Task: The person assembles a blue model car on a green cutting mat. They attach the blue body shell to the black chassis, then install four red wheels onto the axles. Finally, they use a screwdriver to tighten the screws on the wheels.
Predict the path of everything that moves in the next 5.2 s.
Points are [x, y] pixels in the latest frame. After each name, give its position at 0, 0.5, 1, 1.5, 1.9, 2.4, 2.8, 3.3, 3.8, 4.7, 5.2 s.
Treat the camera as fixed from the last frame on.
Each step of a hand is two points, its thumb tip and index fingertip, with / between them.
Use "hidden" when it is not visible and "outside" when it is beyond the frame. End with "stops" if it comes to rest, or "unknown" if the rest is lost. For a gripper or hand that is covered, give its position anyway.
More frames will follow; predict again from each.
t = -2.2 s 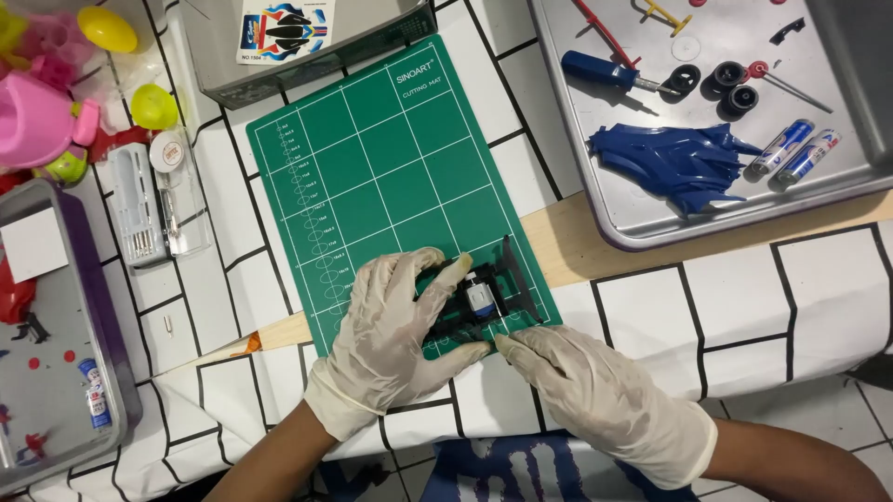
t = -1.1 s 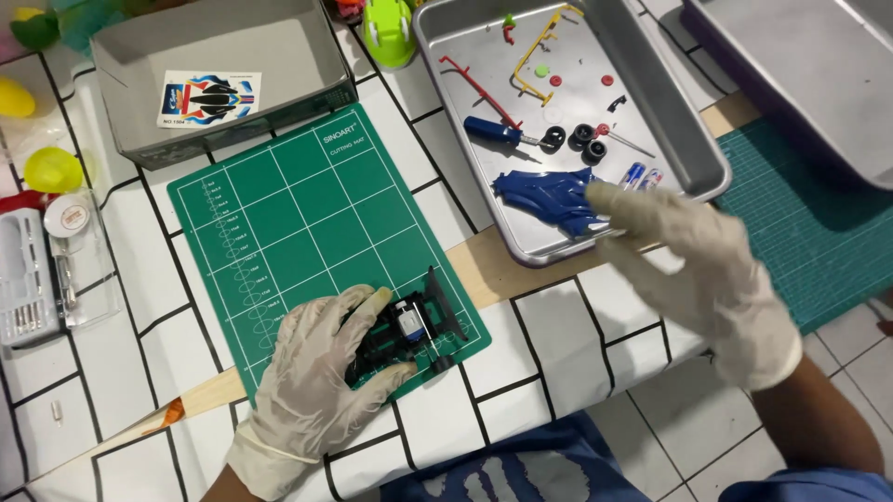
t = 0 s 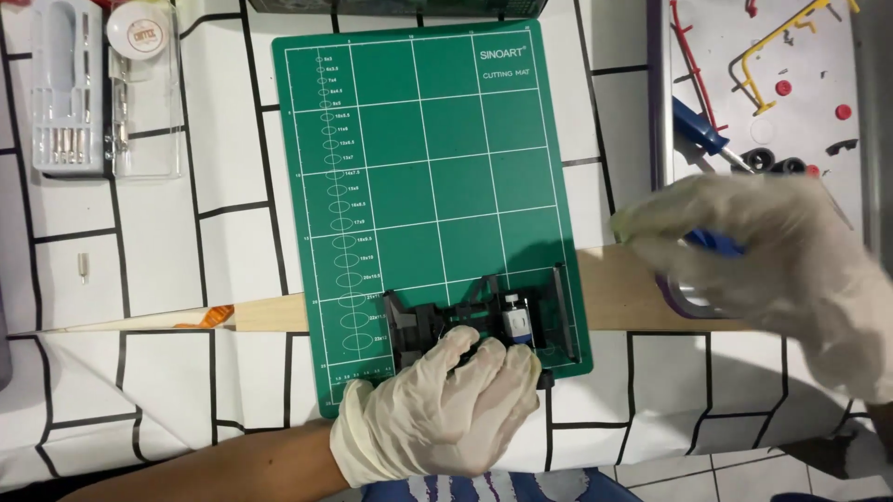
black model car chassis: [477, 323] [472, 319] [476, 320] [518, 322] [507, 324] [505, 325] [507, 332] [510, 335] [512, 334] stops
black wheel with metal axle: [546, 379] [542, 373] [545, 371] [550, 383] [551, 383] [546, 378] [554, 373] [576, 358] [581, 355] [597, 352] [598, 338]
small green gear: [617, 227] [528, 288] [529, 292] hidden hidden hidden hidden hidden hidden hidden hidden
left hand: [538, 385]/[519, 364] [524, 372]/[502, 376] [527, 375]/[515, 371] [520, 294]/[516, 287] [535, 307]/[530, 288] [534, 290]/[528, 290] [537, 287]/[527, 287] [536, 282]/[529, 285] [526, 303]/[536, 288] [515, 277]/[499, 303] [527, 279]/[472, 297]
right hand: [634, 250]/[606, 239] [550, 295]/[539, 285] [543, 285]/[552, 283] [589, 402]/[578, 369] [522, 386]/[564, 345] [530, 391]/[561, 354] [532, 385]/[574, 364] [558, 360]/[595, 357] [579, 376]/[593, 343] [592, 367]/[607, 352] [612, 363]/[657, 331]

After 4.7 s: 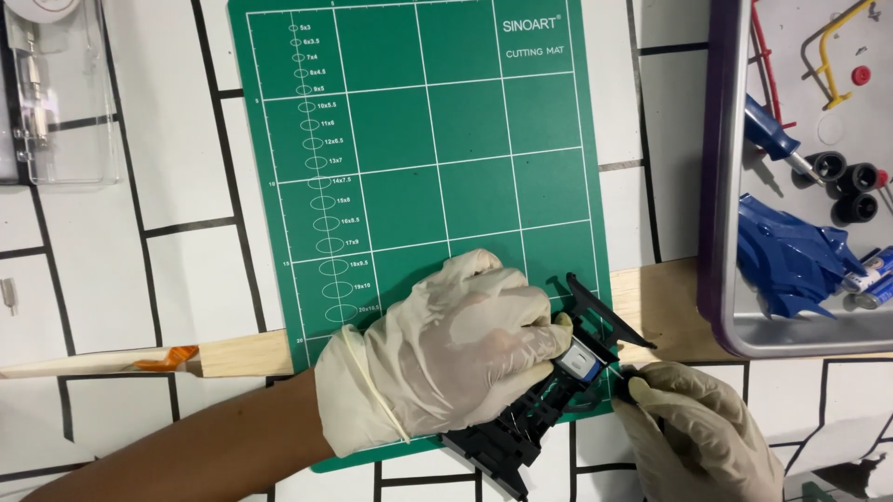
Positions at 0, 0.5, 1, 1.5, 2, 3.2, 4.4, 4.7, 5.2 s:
black model car chassis: [544, 390] [545, 388] [554, 390] [556, 386] [560, 388] [556, 400] [569, 387] [569, 389] [578, 384]
black wheel with metal axle: [625, 386] [631, 380] [647, 383] [635, 367] [638, 369] [655, 366] [643, 389] [646, 382] [646, 381]
left hand: [548, 326]/[528, 354] [563, 328]/[496, 346] [560, 364]/[567, 330] [558, 359]/[562, 322] [560, 357]/[565, 323] [578, 331]/[591, 324] [572, 353]/[591, 312] [581, 369]/[580, 317] [575, 367]/[587, 322]
right hand: [617, 400]/[638, 391] [642, 400]/[712, 391] [639, 404]/[671, 371] [633, 391]/[678, 415] [643, 395]/[685, 423] [634, 370]/[677, 378] [619, 390]/[657, 387] [628, 387]/[671, 378] [639, 390]/[667, 381]

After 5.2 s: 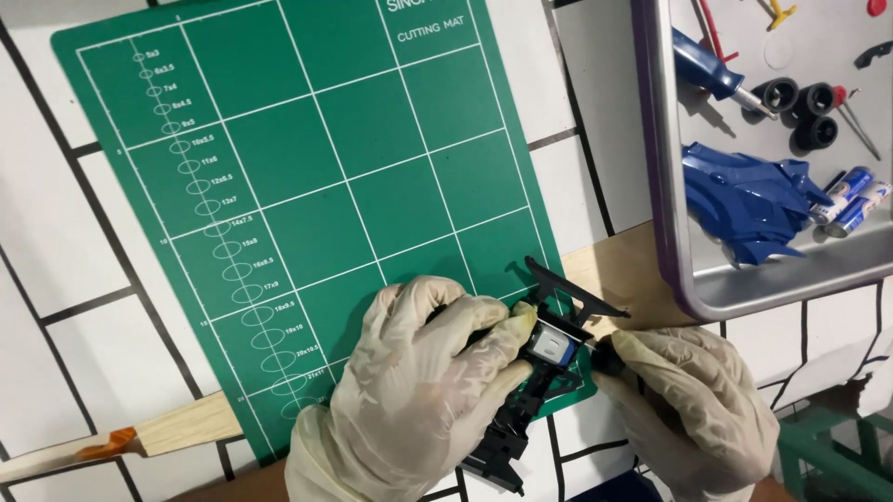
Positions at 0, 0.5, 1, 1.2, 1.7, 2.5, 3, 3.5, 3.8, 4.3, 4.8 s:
black model car chassis: [530, 379] [532, 386] [535, 382] [536, 383] [543, 390] [459, 358] [425, 373] [401, 356] [406, 361] [409, 393] [404, 386]
black wheel with metal axle: [607, 356] [605, 358] [609, 352] [605, 350] [603, 341] [482, 387] [456, 398] [444, 382] [453, 386] [453, 422] [450, 413]
black wheel: [813, 100] [813, 100] [813, 100] [813, 100] [813, 100] [813, 100] [813, 100] [729, 172] [660, 231] [487, 378] [469, 331]
left hand: [527, 360]/[529, 312] [518, 357]/[534, 312] [523, 354]/[535, 308] [523, 352]/[536, 311] [530, 359]/[543, 315] [464, 404]/[491, 304] [468, 412]/[446, 301] [438, 351]/[444, 353] [440, 350]/[450, 370] [458, 380]/[463, 404] [459, 379]/[457, 381]
right hand: [602, 365]/[627, 354] [608, 376]/[621, 352] [601, 367]/[631, 351] [600, 364]/[621, 341] [593, 353]/[613, 331] [658, 489]/outside outside [802, 109]/[809, 70] [848, 152]/[892, 96] [497, 424]/[486, 348] [484, 355]/[462, 314]

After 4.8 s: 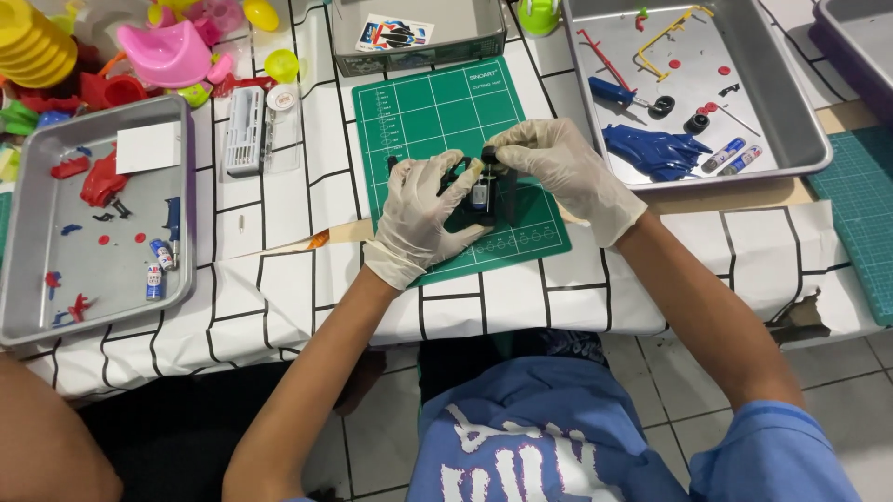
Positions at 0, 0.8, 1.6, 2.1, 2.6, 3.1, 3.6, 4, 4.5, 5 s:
left hand: [489, 221]/[482, 164] [484, 227]/[482, 164] [484, 223]/[485, 166] [487, 225]/[483, 166] [490, 225]/[479, 167] [488, 227]/[479, 167] [488, 231]/[463, 155] [471, 219]/[441, 161] [468, 211]/[436, 173] [468, 209]/[435, 173]
right hand: [494, 156]/[487, 145] [496, 166]/[485, 146] [492, 163]/[484, 149] [493, 165]/[485, 146] [492, 164]/[482, 149] [493, 171]/[481, 152] [491, 224]/[487, 146] [475, 236]/[478, 144] [497, 235]/[490, 155] [492, 230]/[490, 160]

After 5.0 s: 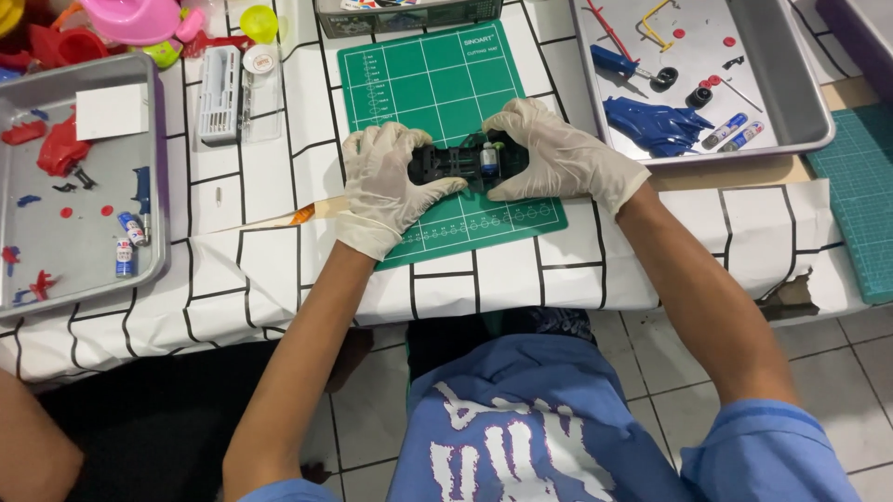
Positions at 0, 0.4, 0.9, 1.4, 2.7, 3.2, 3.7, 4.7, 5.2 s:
black wheel: [666, 78] [666, 78] [666, 78] [666, 78] [639, 127] [494, 279] [505, 288] [523, 304] [482, 272]
thin metal axle: [742, 95] [742, 95] [742, 95] hidden hidden [510, 291] [522, 289] [511, 284] [505, 281]
left hand: [461, 183]/[428, 144] [464, 184]/[428, 149] [459, 170]/[430, 138] [455, 158]/[424, 122] [629, 132]/[634, 124] [501, 281]/[503, 264] [508, 289]/[497, 281] [530, 289]/[519, 311] [490, 286]/[461, 261]
right hand: [487, 205]/[486, 131] [492, 198]/[484, 131] [747, 71]/[738, 56] [745, 96]/[734, 91] [721, 147]/[686, 135] [529, 290]/[522, 283] [536, 284]/[543, 285] [537, 297]/[518, 303] [520, 299]/[497, 237]

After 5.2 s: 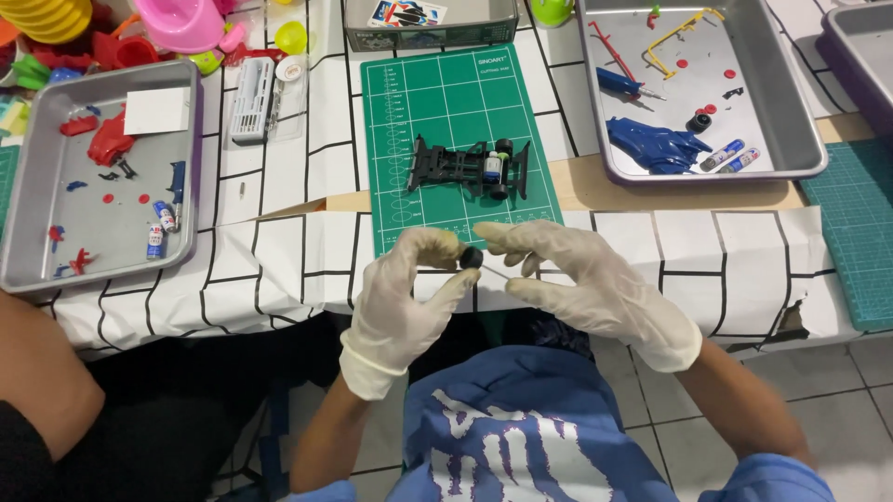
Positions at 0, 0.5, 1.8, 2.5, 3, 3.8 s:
black wheel with metal axle: [498, 192] hidden hidden [507, 169] stops
black wheel: [472, 258] [495, 172] [485, 105] [466, 113] [466, 96] [430, 133]
thin metal axle: [495, 272] [505, 212] [466, 128] [457, 129] [454, 121] hidden
left hand: [480, 274]/[454, 249] [496, 175]/[484, 157] [465, 176]/[455, 151] [465, 180]/[456, 153] [467, 177]/[456, 150] [458, 169]/[447, 144]
right hand: [506, 285]/[487, 228] [495, 193]/[483, 163] [474, 116]/[486, 91] [460, 124]/[468, 104] [459, 108]/[463, 85] [434, 134]/[424, 122]

